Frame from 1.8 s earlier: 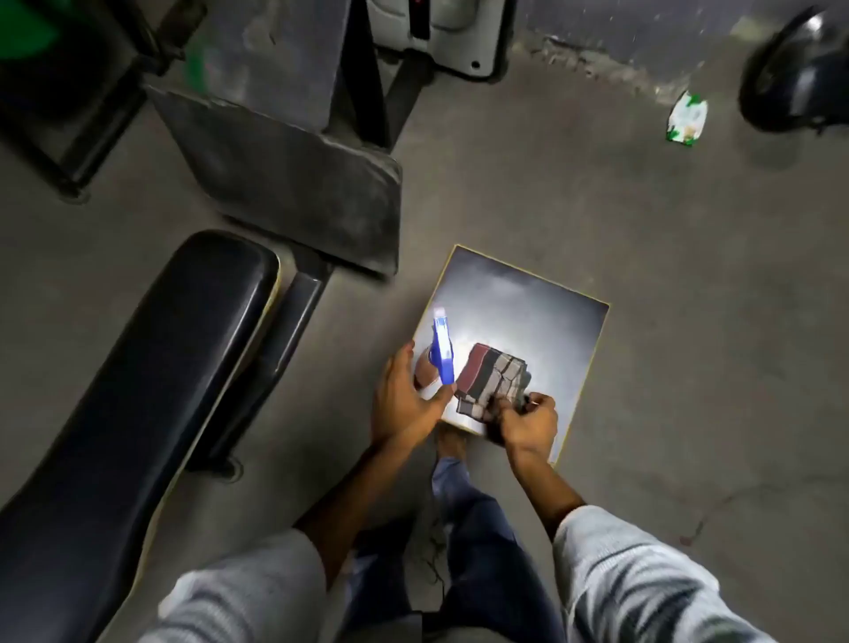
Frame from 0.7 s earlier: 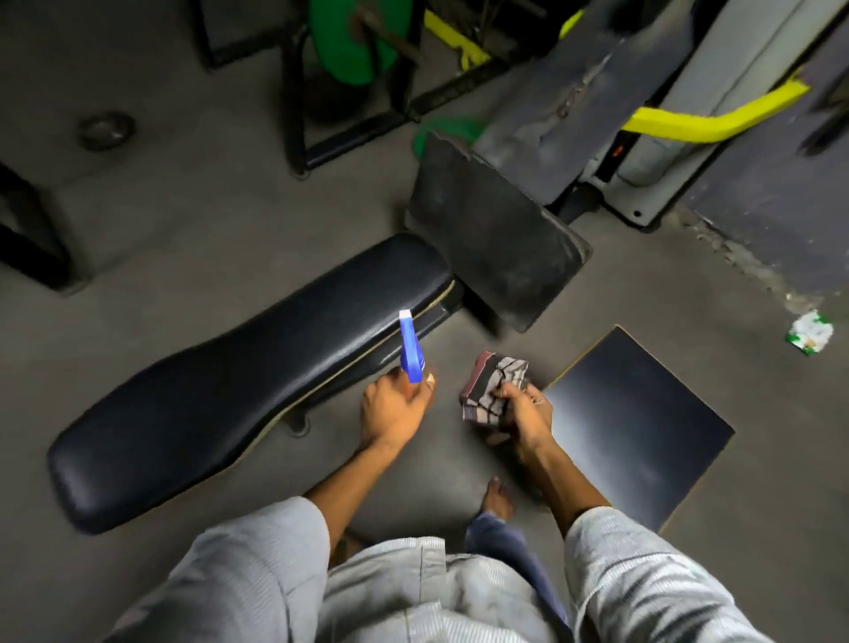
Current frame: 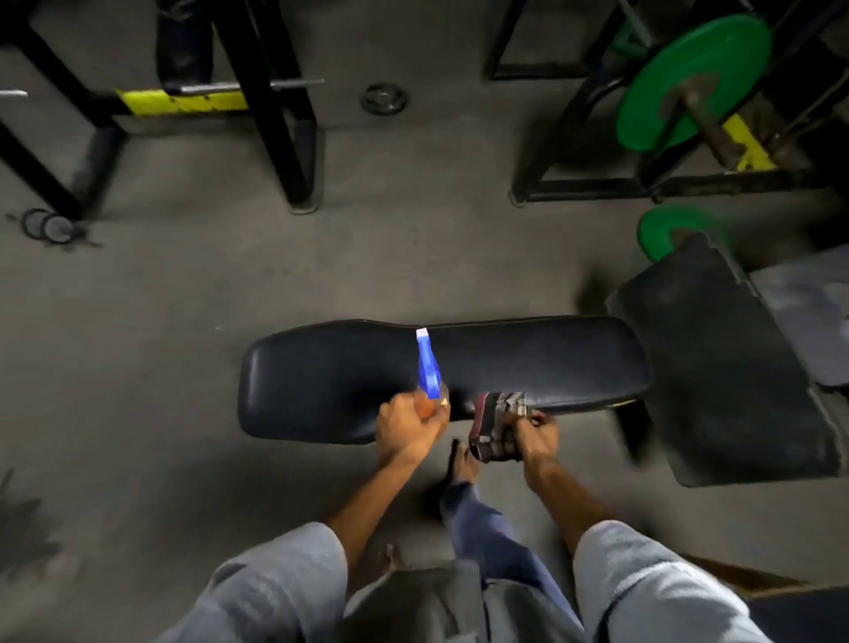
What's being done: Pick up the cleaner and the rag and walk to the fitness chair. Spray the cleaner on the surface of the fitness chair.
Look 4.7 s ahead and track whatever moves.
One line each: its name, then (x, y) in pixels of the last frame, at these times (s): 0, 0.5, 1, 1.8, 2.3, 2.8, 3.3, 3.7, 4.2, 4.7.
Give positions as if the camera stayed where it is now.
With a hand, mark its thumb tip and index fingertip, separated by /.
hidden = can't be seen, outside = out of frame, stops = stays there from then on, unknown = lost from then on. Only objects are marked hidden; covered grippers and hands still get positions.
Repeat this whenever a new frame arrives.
spray bottle with blue nozzle and orange liquid: (428, 390) (421, 356) (414, 353) (387, 366) (356, 383) (348, 391) (362, 396) (349, 376) (385, 385) (401, 375)
folded checkered rag: (499, 426) (478, 390) (455, 374) stops
left hand: (447, 404)/(428, 412) (437, 353)/(426, 373) (425, 354)/(419, 367) (367, 398)/(329, 379) (337, 399)/(301, 391) (340, 399)/(304, 390) (361, 405)/(324, 391) (354, 394)/(327, 377) (359, 396)/(333, 377) (370, 389)/(347, 368)
right hand: (502, 423)/(504, 419) (477, 375)/(504, 356) (454, 367)/(462, 347) (350, 346)/(356, 346) (314, 367)/(319, 366) (298, 383)/(309, 386) (304, 388)/(314, 389) (307, 357)/(315, 362) (352, 362)/(356, 366) (375, 345)/(382, 352)

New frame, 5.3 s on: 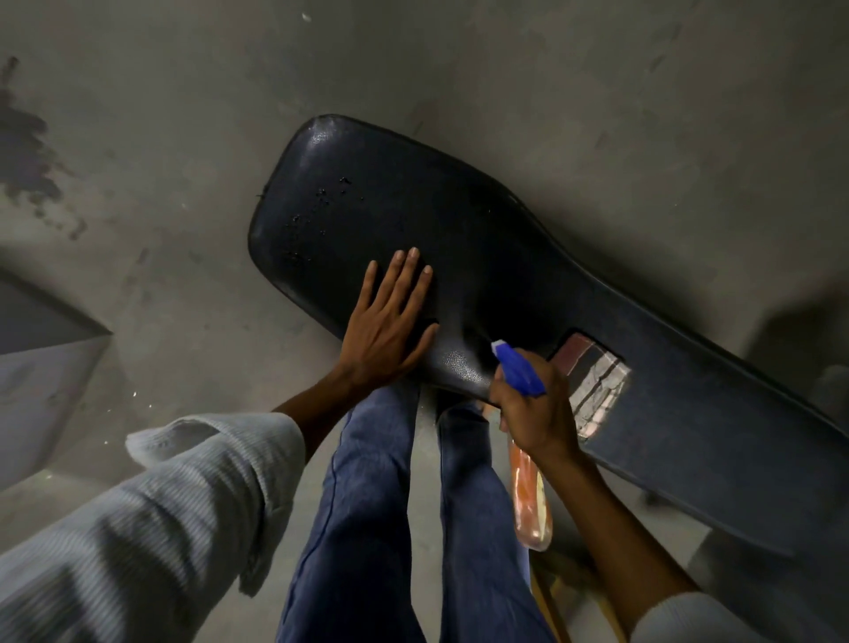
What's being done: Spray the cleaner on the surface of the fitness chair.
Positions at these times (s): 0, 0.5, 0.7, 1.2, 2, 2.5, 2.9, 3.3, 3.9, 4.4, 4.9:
spray bottle with blue nozzle and orange liquid: (525, 457) (477, 461) (453, 437) (438, 414) (287, 412) (335, 398) (323, 384) (382, 344) (417, 419) (496, 378) (492, 408)
folded checkered rag: (589, 384) (589, 384) (589, 384) (589, 384) (589, 384) (589, 384) (589, 384) (589, 384) (589, 384) (622, 389) (610, 406)
left hand: (434, 321)/(420, 265) (373, 316)/(335, 272) (372, 313)/(334, 272) (421, 376)/(385, 289) (343, 367)/(330, 353) (368, 382)/(359, 378) (354, 367)/(351, 375) (405, 350)/(396, 342) (423, 416)/(418, 407) (486, 375)/(477, 383) (482, 407)/(474, 411)
right hand: (495, 375)/(502, 386) (435, 376)/(445, 381) (421, 350)/(430, 357) (418, 337)/(435, 330) (393, 368)/(413, 330) (456, 380)/(496, 301) (458, 372)/(498, 300) (458, 373)/(498, 299) (495, 377)/(526, 310) (527, 385)/(562, 326) (523, 399)/(572, 338)

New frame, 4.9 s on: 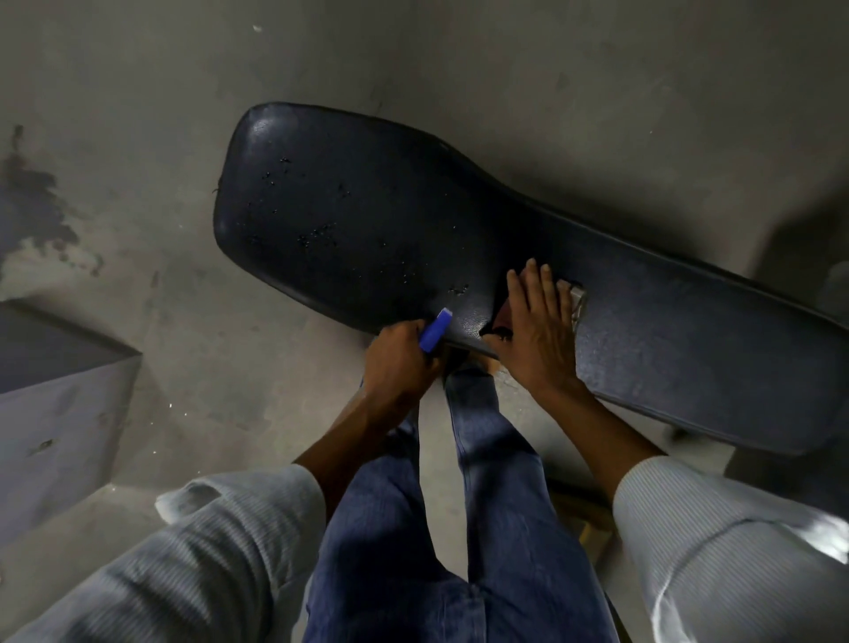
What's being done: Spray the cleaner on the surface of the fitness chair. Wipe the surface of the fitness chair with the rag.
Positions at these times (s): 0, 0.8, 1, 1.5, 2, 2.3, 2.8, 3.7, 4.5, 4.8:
spray bottle with blue nozzle and orange liquid: (432, 335) (628, 309) (682, 338) (681, 377) (677, 371) (682, 334) (692, 340) stops
folded checkered rag: (533, 312) outside outside (699, 363) (684, 349) (672, 340) (665, 337) (490, 280) (145, 143) (114, 109)
left hand: (441, 345)/(433, 350) (709, 345)/(682, 318) (695, 392)/(682, 318) (573, 380)/(598, 331) (567, 365)/(589, 330) (564, 364)/(587, 325) (556, 360)/(581, 325) (460, 270)/(451, 275) (277, 208)/(284, 206) (263, 195)/(262, 191)
right hand: (484, 335)/(519, 268) (584, 367)/(598, 355) (664, 385)/(682, 369) (686, 396)/(688, 405) (695, 377)/(688, 383) (697, 351)/(681, 368) (647, 364)/(673, 380) (487, 313)/(489, 299) (304, 201)/(306, 190) (297, 180)/(303, 128)

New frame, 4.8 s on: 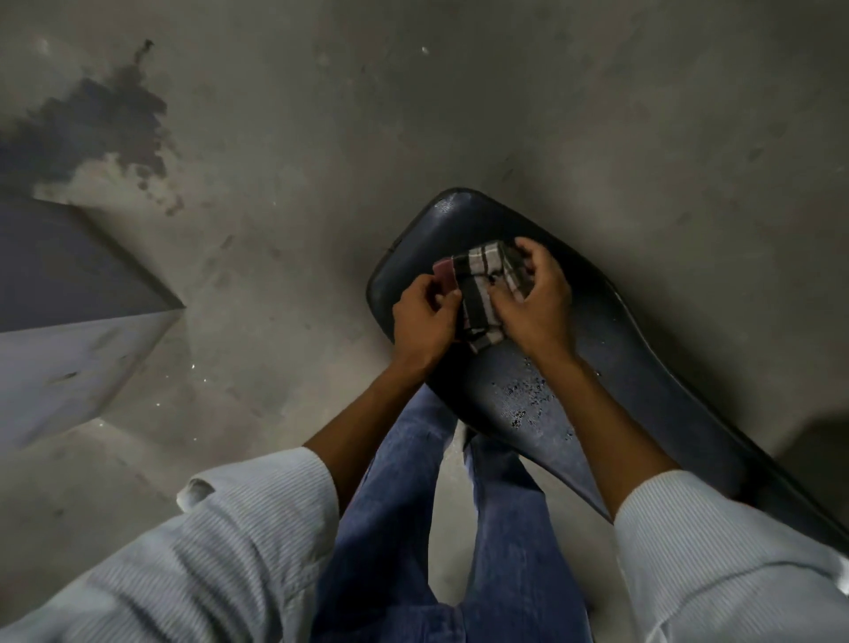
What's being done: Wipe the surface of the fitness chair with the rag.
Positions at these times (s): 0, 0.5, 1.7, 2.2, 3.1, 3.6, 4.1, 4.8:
folded checkered rag: (480, 289) (437, 263) (391, 302) (372, 325) (404, 339) (427, 334) (440, 340) (492, 449)
left hand: (456, 292)/(454, 286) (419, 307)/(400, 266) (404, 322)/(380, 285) (416, 328)/(394, 291) (434, 329)/(413, 290) (436, 334)/(421, 292) (441, 335)/(428, 292) (485, 407)/(484, 364)
right hand: (493, 290)/(516, 243) (442, 289)/(454, 246) (427, 316)/(425, 277) (440, 304)/(444, 266) (500, 310)/(516, 275) (501, 309)/(516, 275) (523, 323)/(540, 291) (540, 366)/(562, 338)

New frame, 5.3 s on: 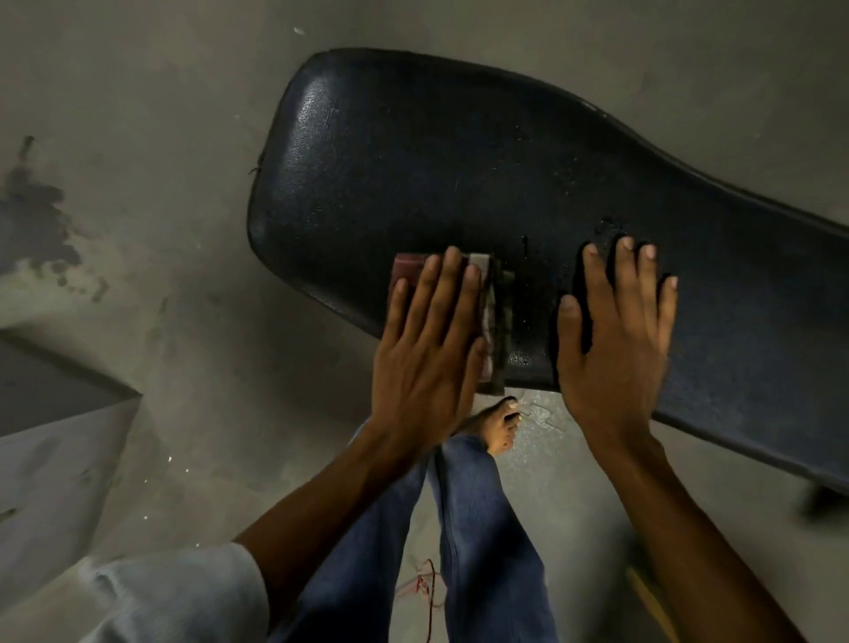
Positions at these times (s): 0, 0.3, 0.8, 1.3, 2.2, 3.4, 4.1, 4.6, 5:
folded checkered rag: (454, 318) (450, 277) (484, 254) (557, 253) (662, 349) (699, 219) (604, 198) (537, 162) (440, 149)
left hand: (476, 334)/(457, 270) (485, 295)/(451, 232) (508, 267)/(479, 203) (586, 269)/(559, 200) (683, 380)/(695, 307) (588, 272)/(571, 194) (499, 244)/(475, 169) (448, 217)/(415, 147) (381, 195)/(347, 131)
right hand: (581, 290)/(610, 242) (589, 293)/(620, 246) (646, 310)/(680, 267) (718, 337)/(771, 300) (785, 330)/(840, 297) (676, 208)/(729, 157) (581, 192)/(615, 138) (518, 159)/(548, 104) (423, 159)/(434, 97)

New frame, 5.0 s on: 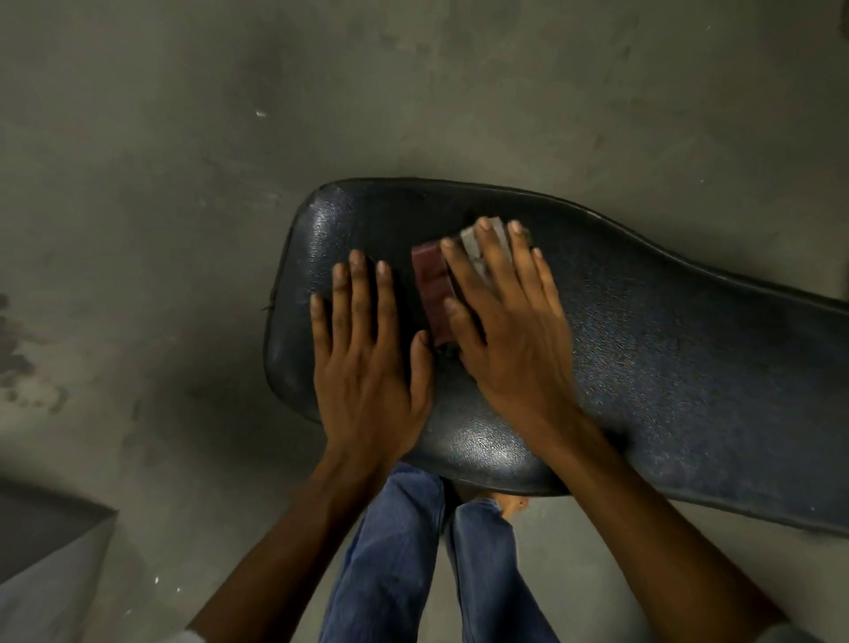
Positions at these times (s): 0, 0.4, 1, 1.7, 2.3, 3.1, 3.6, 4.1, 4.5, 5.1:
folded checkered rag: (470, 278) (390, 230) (338, 268) (361, 327) (441, 274) (523, 364) (619, 395) (694, 406) (741, 336) (713, 452)
left hand: (412, 326)/(371, 266) (364, 324)/(314, 268) (323, 331)/(275, 281) (367, 329)/(323, 275) (453, 282)/(419, 221) (540, 378)/(530, 310) (643, 414)/(644, 346) (725, 425)/(719, 357) (770, 341)/(760, 275) (732, 467)/(739, 399)
right hand: (454, 290)/(459, 230) (370, 230)/(377, 175) (325, 300)/(314, 241) (464, 308)/(465, 260) (554, 338)/(570, 290) (680, 383)/(711, 335) (727, 398)/(762, 354) (787, 391)/(811, 346) (825, 409)/(846, 369) (829, 417)/(838, 371)

